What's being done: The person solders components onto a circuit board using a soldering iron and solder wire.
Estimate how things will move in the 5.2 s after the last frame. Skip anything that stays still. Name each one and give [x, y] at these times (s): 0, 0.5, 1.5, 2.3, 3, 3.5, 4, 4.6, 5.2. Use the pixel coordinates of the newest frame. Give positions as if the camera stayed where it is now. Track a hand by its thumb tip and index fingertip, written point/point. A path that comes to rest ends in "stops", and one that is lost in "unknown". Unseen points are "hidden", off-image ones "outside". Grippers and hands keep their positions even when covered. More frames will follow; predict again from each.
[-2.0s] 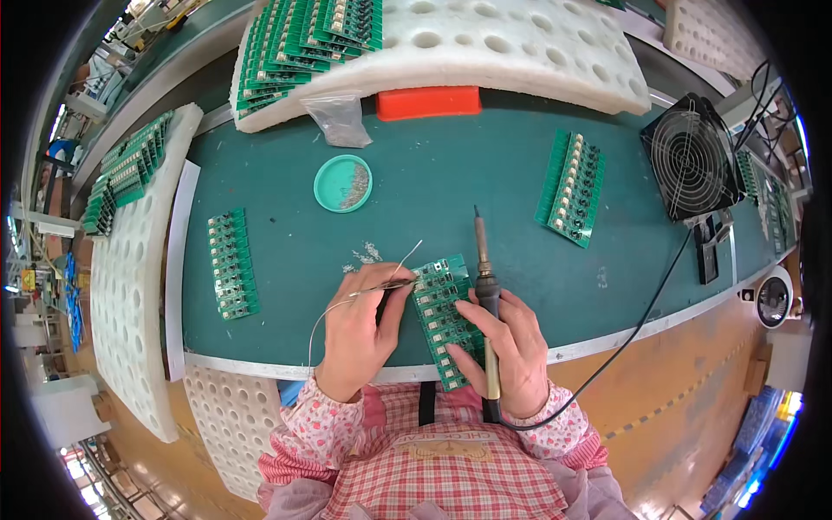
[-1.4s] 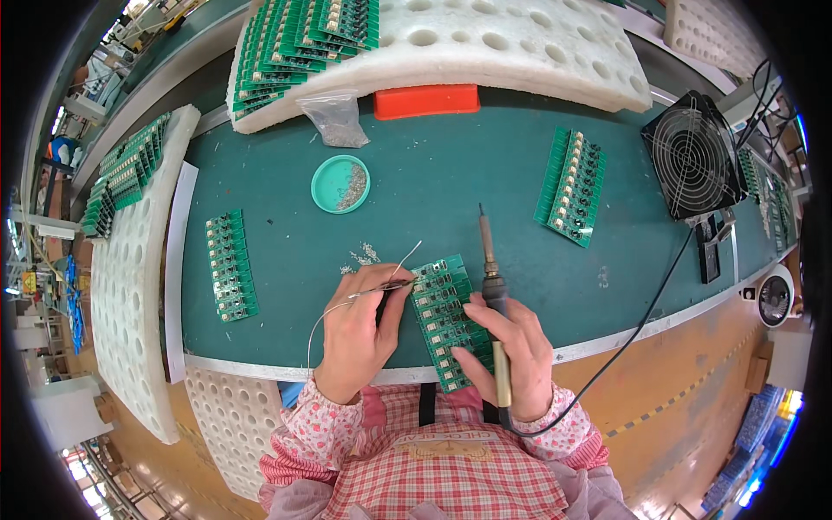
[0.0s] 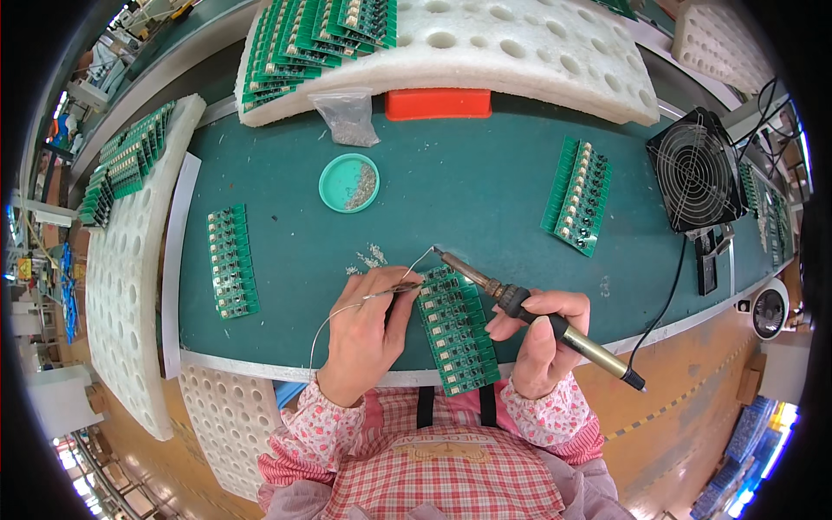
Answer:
soldering iron: [533, 313] [526, 326] [523, 336] stops
dark metal tweezers: [395, 289] [396, 288] [396, 287] [348, 296] [346, 301] [347, 300] [379, 305] [390, 306] [389, 311]
silver solder wire: [358, 303] [356, 303] [356, 304] [313, 309] [318, 315] [319, 315] [347, 319] [358, 320] [358, 324]
left hand: [407, 294]/[412, 280] [407, 293]/[411, 279] [410, 292]/[406, 289] [372, 297]/[372, 282] [364, 300]/[364, 291] [364, 300]/[365, 293] [396, 305]/[399, 297] [409, 305]/[413, 293] [408, 307]/[414, 294]
right hand: [533, 322]/[531, 300] [497, 317]/[504, 306] [495, 331]/[503, 325] [508, 334]/[515, 322] [509, 336]/[517, 325] [509, 339]/[517, 325] [507, 337]/[515, 326] [513, 340]/[514, 329] [506, 342]/[513, 330]

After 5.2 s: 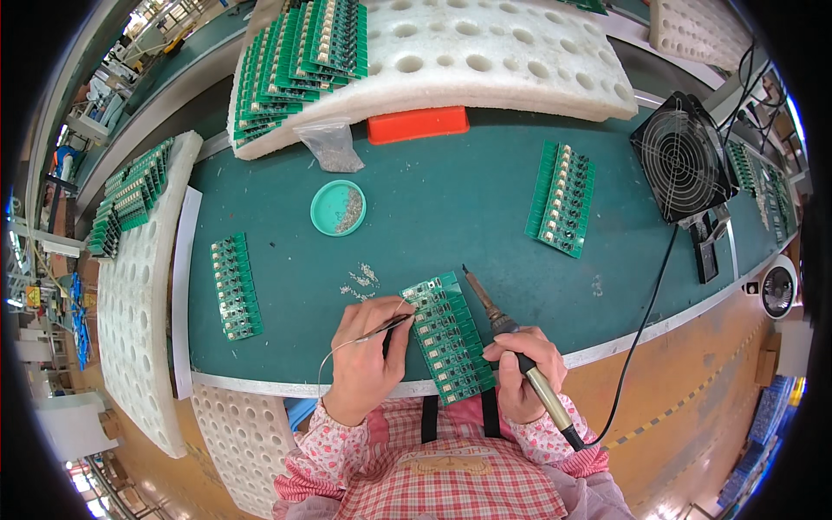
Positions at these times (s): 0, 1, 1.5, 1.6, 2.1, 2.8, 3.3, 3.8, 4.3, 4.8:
dark metal tweezers: [385, 326] [372, 322] [364, 323] [368, 326] [367, 333] [366, 333] [376, 312] [383, 323] stops
silver solder wire: [356, 341] [343, 336] [337, 339] [339, 340] [341, 344] [342, 345] [347, 330] [356, 339] stops
left hand: [404, 322]/[407, 309] [387, 322]/[387, 312] [383, 321]/[384, 311] [387, 327]/[386, 313] [388, 329]/[389, 316] [385, 328]/[389, 319] [393, 311]/[397, 301] [402, 320]/[403, 310] stops
right hand: [498, 349]/[503, 337] [498, 347]/[505, 335] [498, 348]/[505, 335] [498, 348]/[505, 336] [499, 348]/[506, 335] [499, 349]/[507, 336] [498, 344]/[503, 332] [495, 348]/[502, 336] [496, 349]/[504, 336] [515, 373]/[506, 348]

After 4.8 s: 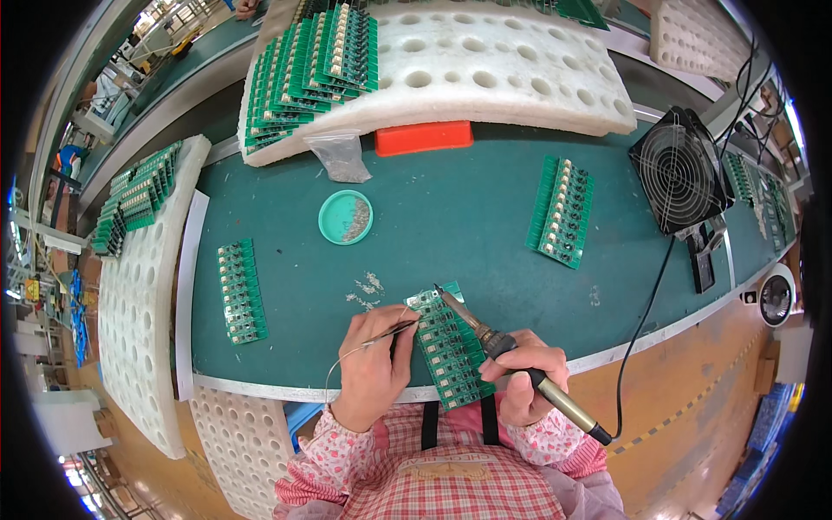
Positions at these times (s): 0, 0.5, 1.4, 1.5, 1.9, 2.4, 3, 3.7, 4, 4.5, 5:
soldering iron: [514, 357] [510, 359] [505, 363] [502, 363] [495, 370] [495, 369] [515, 366] [484, 329] [491, 314] [494, 330] [508, 331]
green circuit board panel: [450, 344] [450, 344] [450, 344] [450, 344] [450, 344] [450, 344] [452, 343] [449, 333] [453, 320] [449, 340] [459, 337]
dark metal tweezers: [390, 330] [393, 331] [394, 331] [395, 331] [395, 331] [395, 329] [394, 322] [346, 301] [356, 292] [363, 320] [342, 319]
silver solder wire: [363, 344] [364, 346] [364, 348] [364, 348] [365, 347] [365, 345] [364, 336] [322, 323] [328, 315] [336, 340] [325, 337]
left hand: [410, 329]/[412, 315] [411, 329]/[412, 315] [411, 328]/[413, 314] [412, 327]/[414, 313] [411, 328]/[413, 314] [411, 327]/[412, 313] [409, 323]/[410, 311] [369, 303]/[362, 295] [374, 296]/[369, 286] [381, 319]/[375, 311] [362, 317]/[359, 312]
right hand: [516, 378]/[507, 355] [510, 377]/[503, 356] [476, 357]/[479, 350] [473, 358]/[476, 351] [466, 365]/[471, 359] [462, 364]/[467, 355] [495, 371]/[502, 357] [449, 348]/[471, 312] [451, 339]/[477, 299] [452, 354]/[478, 318] [464, 356]/[494, 319]

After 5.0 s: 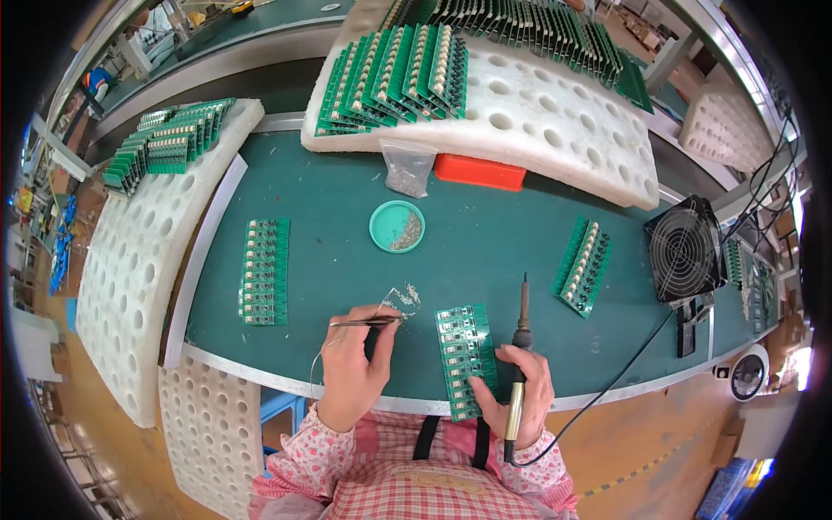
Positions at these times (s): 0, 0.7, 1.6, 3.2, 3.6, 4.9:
soldering iron: [520, 361] [521, 363] [521, 363] [515, 363] hidden [530, 382]
dark metal tweezers: [367, 321] [371, 332] [370, 331] [416, 347] stops
silver solder wire: [345, 335] [345, 341] [343, 340] [384, 357] stops
left hand: [387, 324]/[386, 318] [390, 333]/[390, 324] [383, 330]/[386, 325] [427, 348]/[436, 338] stops

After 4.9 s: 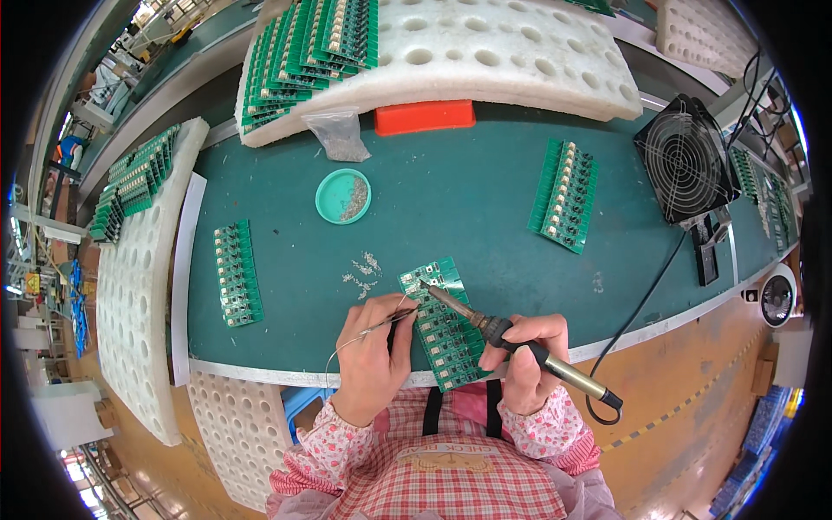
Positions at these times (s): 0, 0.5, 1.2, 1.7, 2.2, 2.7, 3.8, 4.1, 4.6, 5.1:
soldering iron: [515, 342] [516, 343] [508, 350] [499, 360] [499, 340] [480, 304] [495, 316] stops
green circuit board panel: [446, 324] [446, 324] [446, 324] [446, 324] [446, 322] [447, 287] stops
dark metal tweezers: [391, 317] [393, 318] [394, 320] [395, 319] [394, 318] [338, 312] [351, 316] [353, 315] stops
silver solder wire: [361, 335] [362, 337] [363, 337] [363, 337] [364, 336] [317, 329] [324, 333] [325, 331] stops
left hand: [406, 318]/[409, 304] [407, 319]/[409, 307] [408, 320]/[411, 304] [409, 319]/[413, 304] [408, 318]/[411, 305] [361, 309]/[358, 300] [368, 315]/[366, 310] [369, 315]/[367, 307] [370, 316]/[369, 306] [375, 313]/[375, 303]
right hand: [514, 353]/[512, 332] [514, 354]/[511, 333] [482, 345]/[487, 335] [473, 357]/[482, 347] [472, 347]/[480, 326] [453, 329]/[464, 284] [461, 333]/[480, 294] [461, 334]/[480, 294] unknown

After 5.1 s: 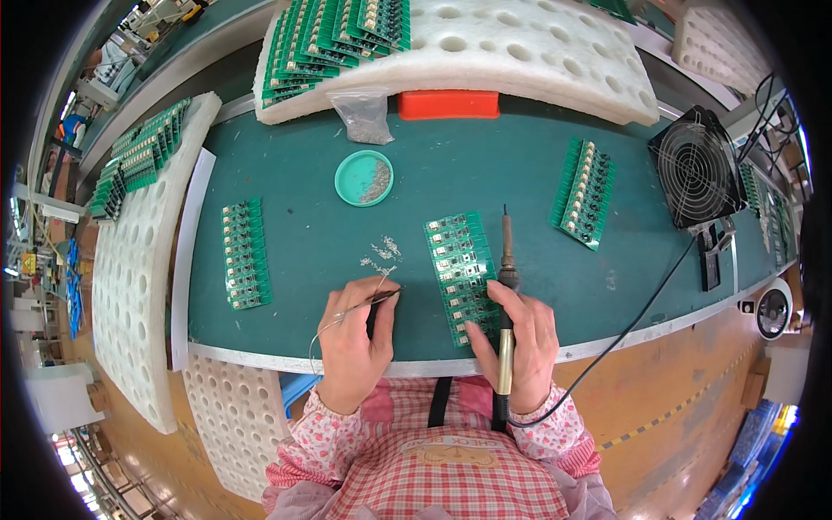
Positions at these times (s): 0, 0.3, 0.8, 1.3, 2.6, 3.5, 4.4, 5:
soldering iron: [507, 308] [499, 309] [497, 312] [498, 313] [529, 324] [517, 335] [535, 338] [535, 337]
dark metal tweezers: [372, 300] [412, 279] [406, 282] [407, 284] [413, 285] [416, 283] [416, 281] [354, 291]
silver solder wire: [343, 316] [374, 301] [373, 300] [373, 302] [378, 304] [379, 302] [376, 301] [330, 313]
left hand: [389, 300]/[391, 289] [423, 282]/[427, 274] [421, 283]/[423, 273] [422, 288]/[426, 272] [425, 286]/[428, 273] [427, 286]/[431, 270] [427, 287]/[429, 276] [380, 292]/[378, 283]
right hand: [474, 323]/[496, 283] [471, 327]/[486, 284] [468, 331]/[486, 289] [466, 332]/[485, 290] [519, 334]/[517, 315] [485, 323]/[494, 311] [514, 336]/[522, 322] [514, 333]/[525, 319]

